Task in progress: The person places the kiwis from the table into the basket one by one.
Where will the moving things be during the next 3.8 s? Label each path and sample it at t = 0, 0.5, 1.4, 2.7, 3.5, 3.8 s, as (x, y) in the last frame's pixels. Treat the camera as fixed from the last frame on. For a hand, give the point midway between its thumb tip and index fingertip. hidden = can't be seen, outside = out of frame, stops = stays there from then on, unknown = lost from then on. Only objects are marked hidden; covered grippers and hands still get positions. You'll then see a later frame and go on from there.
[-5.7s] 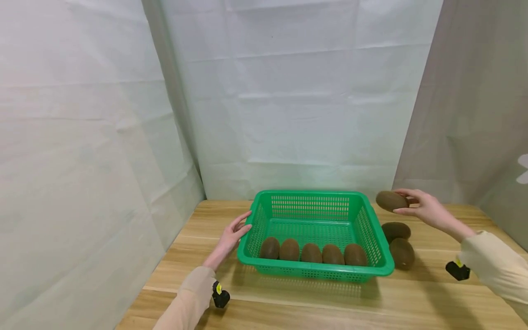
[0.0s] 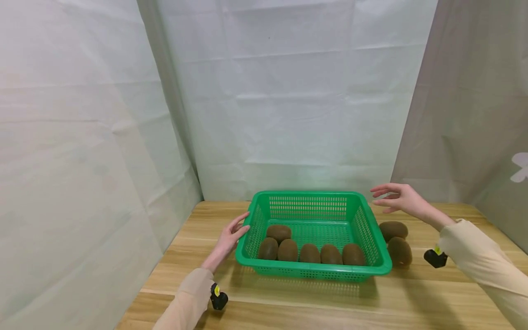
brown kiwi: (394, 230) (394, 230) (393, 231) (394, 210) (355, 187) (334, 191)

